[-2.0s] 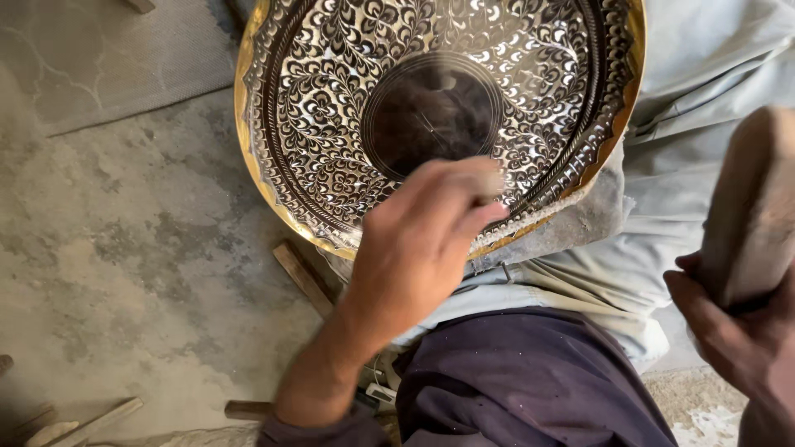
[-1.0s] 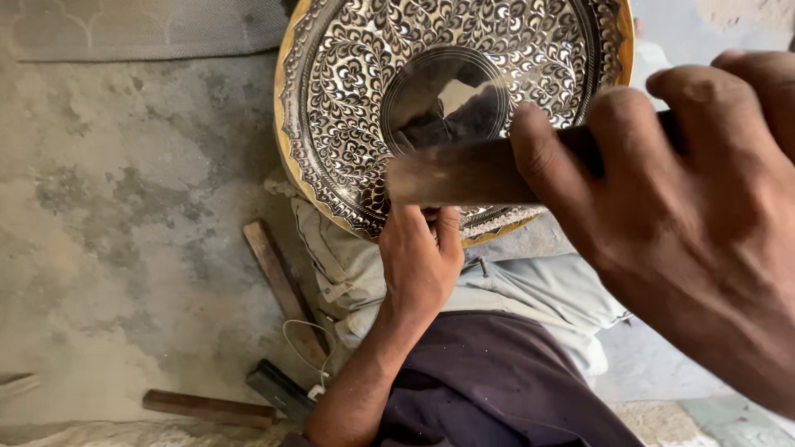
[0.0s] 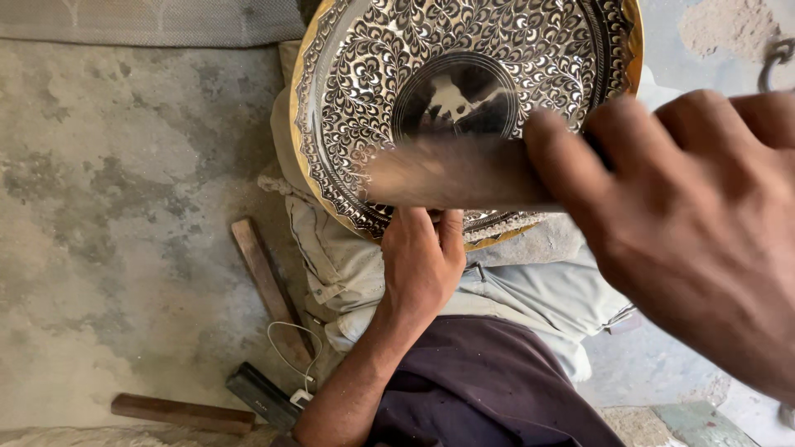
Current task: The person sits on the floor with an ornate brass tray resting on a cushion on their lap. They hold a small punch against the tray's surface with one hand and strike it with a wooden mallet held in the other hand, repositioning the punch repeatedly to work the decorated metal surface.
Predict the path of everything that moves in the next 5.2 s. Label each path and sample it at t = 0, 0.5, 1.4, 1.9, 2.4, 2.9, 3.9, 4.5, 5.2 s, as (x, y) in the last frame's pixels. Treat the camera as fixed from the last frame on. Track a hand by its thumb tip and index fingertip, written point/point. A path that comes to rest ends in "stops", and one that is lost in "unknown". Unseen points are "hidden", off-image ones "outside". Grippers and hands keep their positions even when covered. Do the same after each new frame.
wooden mallet stick: (584, 168) (574, 181) (678, 142) (678, 123) (649, 153) (647, 151) (648, 173) (636, 188) (687, 146)
left hand: (458, 207)/(438, 205) (454, 209)/(446, 196) (484, 184)/(472, 155) (485, 183)/(464, 172) (485, 186)/(468, 169) (486, 186)/(468, 176) (487, 183)/(472, 175) (487, 181)/(477, 160) (484, 177)/(475, 160)
right hand: (593, 180)/(545, 118) (601, 191)/(559, 124) (707, 156)/(641, 89) (691, 156)/(633, 70) (679, 164)/(658, 73) (680, 165)/(640, 80) (699, 176)/(676, 95) (660, 211)/(639, 136) (657, 193)/(630, 132)

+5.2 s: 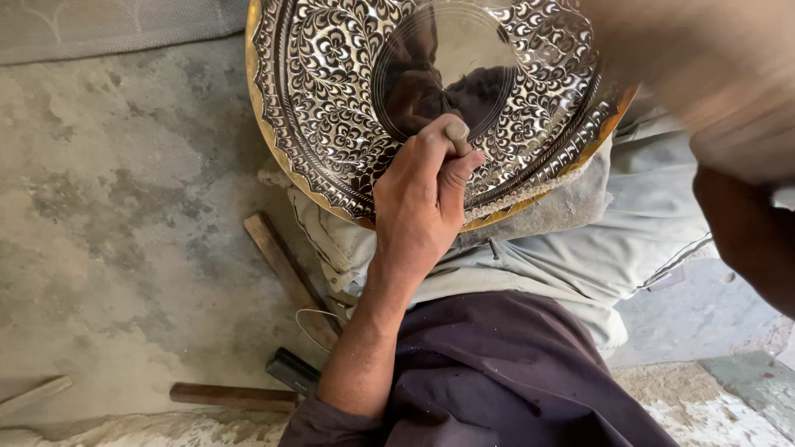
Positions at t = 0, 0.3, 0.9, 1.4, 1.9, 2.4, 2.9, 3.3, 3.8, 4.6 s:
wooden mallet stick: (720, 81) (688, 96) (670, 94) (661, 93) (652, 97) (656, 96) (650, 83) (666, 97) (785, 93) (719, 236)
small punch: (460, 139) (431, 137) (456, 139) hidden hidden hidden (459, 130) (462, 137) (371, 193) (342, 295)
left hand: (479, 147)/(466, 130) (465, 145)/(443, 126) (484, 142)/(464, 126) (482, 143)/(462, 125) (481, 142)/(464, 122) (480, 141)/(464, 118) (481, 139)/(466, 117) (480, 144)/(464, 126) (417, 195)/(397, 186) (366, 301)/(340, 278)
right hand: (686, 143)/(646, 72) (705, 135)/(666, 60) (723, 116)/(680, 40) (730, 108)/(684, 31) (738, 102)/(685, 29) (739, 96)/(687, 23) (730, 90)/(676, 25) (746, 106)/(681, 32) (714, 168)/(764, 112) (666, 246)/(691, 239)

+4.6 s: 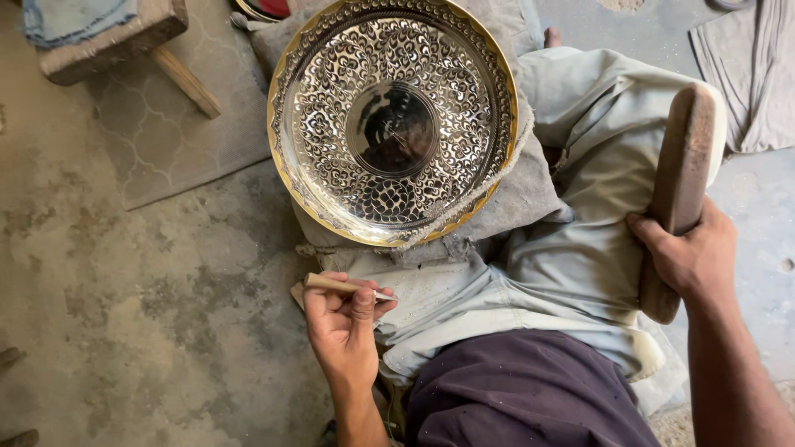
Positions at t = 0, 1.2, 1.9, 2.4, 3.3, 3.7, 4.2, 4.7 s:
wooden mallet stick: (679, 199) (634, 125) (587, 148) (599, 150) (599, 165) (573, 173) (604, 171) (580, 181)
small punch: (348, 288) (464, 138) (457, 139) (466, 136) (466, 150) (462, 153) (466, 154) (470, 158)
left hand: (366, 288)/(346, 277) (458, 160)/(461, 124) (459, 158)/(463, 121) (457, 158)/(463, 123) (454, 170)/(462, 137) (457, 173)/(462, 140) (453, 174)/(463, 143) (452, 176)/(466, 148)
right hand: (637, 219)/(662, 210) (621, 171)/(651, 102) (632, 172)/(607, 105) (626, 189)/(610, 117) (610, 198)/(620, 137) (587, 209)/(615, 137) (580, 209)/(593, 140) (579, 216)/(596, 147)

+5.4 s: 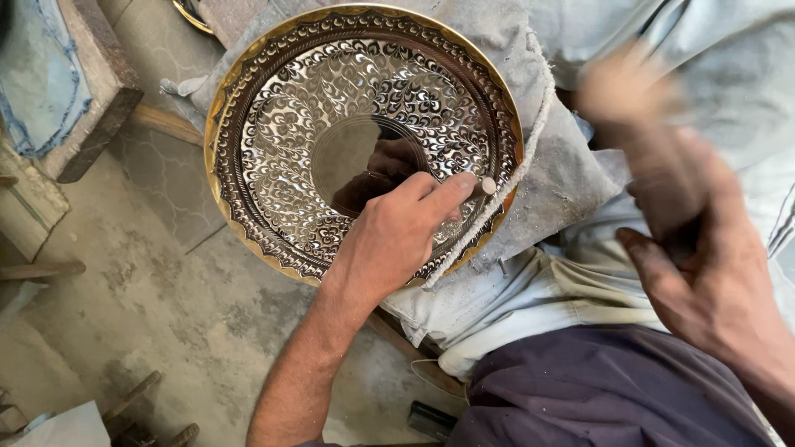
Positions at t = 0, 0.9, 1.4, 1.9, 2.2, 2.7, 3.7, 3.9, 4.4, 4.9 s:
wooden mallet stick: (665, 180) (646, 212) (703, 244) (709, 129) (643, 133) (649, 139) (719, 149) (717, 140) (733, 182) (758, 171)
small punch: (479, 189) (495, 184) (486, 182) (471, 166) (476, 169) (476, 166) (493, 166) (493, 169) (489, 178) (279, 296)
left hand: (438, 206)/(471, 177) (443, 198)/(481, 173) (446, 199)/(475, 169) (462, 198)/(461, 154) (469, 197)/(467, 155) (468, 197)/(468, 154) (468, 197)/(483, 153) (467, 196)/(483, 152) (449, 199)/(479, 161) (315, 283)/(274, 279)
right hand: (641, 238)/(663, 151) (643, 268)/(676, 186) (651, 261)/(672, 218) (678, 186)/(694, 141) (666, 147)/(662, 101) (673, 166)/(650, 124) (673, 177)/(664, 127) (673, 179)/(666, 117) (652, 199)/(668, 168) (710, 198)/(754, 158)

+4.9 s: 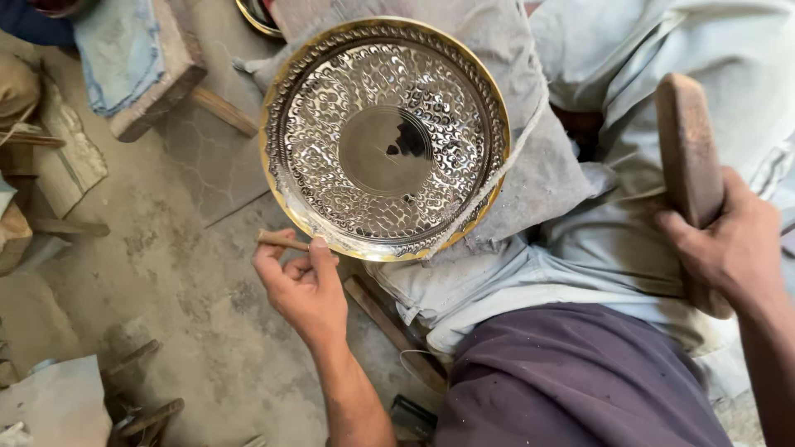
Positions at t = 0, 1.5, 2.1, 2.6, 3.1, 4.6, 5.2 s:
wooden mallet stick: (696, 192) (682, 34) (613, 43) (634, 63) (550, 44) (537, 74) (631, 63)
small punch: (293, 243) (458, 107) (456, 114) (397, 141) (441, 151) stops
left hand: (324, 238)/(291, 230) (464, 128)/(452, 90) (461, 128)/(451, 93) (427, 141)/(412, 130) (456, 158)/(439, 143) (459, 166)/(441, 157) (455, 166)/(444, 159)
right hand: (656, 211)/(695, 183) (630, 103)/(673, 21) (636, 81)/(600, 17) (665, 74)/(622, 29) (576, 51)/(521, 9) (572, 90)/(500, 33) (583, 90)/(539, 39)

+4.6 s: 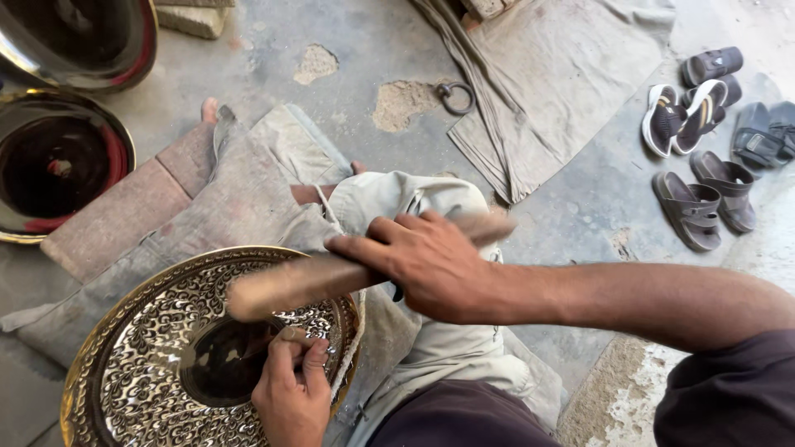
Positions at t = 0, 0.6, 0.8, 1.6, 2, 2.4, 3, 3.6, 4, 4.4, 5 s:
wooden mallet stick: (373, 263) (432, 253) (441, 252) (388, 251) (377, 268) (368, 270) (359, 285) (357, 281) (356, 285) (298, 342) (311, 330)
small punch: (302, 339) (302, 339) (304, 339) (282, 368) (289, 367) (289, 366) (292, 378) (293, 369) (294, 363) hidden hidden
left hand: (324, 339)/(304, 335) (323, 343)/(310, 340) (325, 339)/(309, 336) (303, 360)/(292, 368) (310, 355)/(298, 365) (307, 357)/(292, 357) (305, 357)/(293, 357) (311, 357)/(300, 356) (308, 358)/(296, 360) (319, 374)/(310, 380) (314, 371)/(303, 372)
right hand: (400, 268)/(337, 242) (409, 271)/(368, 243) (414, 266)/(382, 241) (395, 250)/(349, 233) (362, 286)/(311, 265) (361, 284)/(319, 270) (347, 293)/(301, 272) (365, 286)/(328, 265) (349, 305)/(302, 275) (311, 333)/(240, 319) (328, 315)/(266, 311)

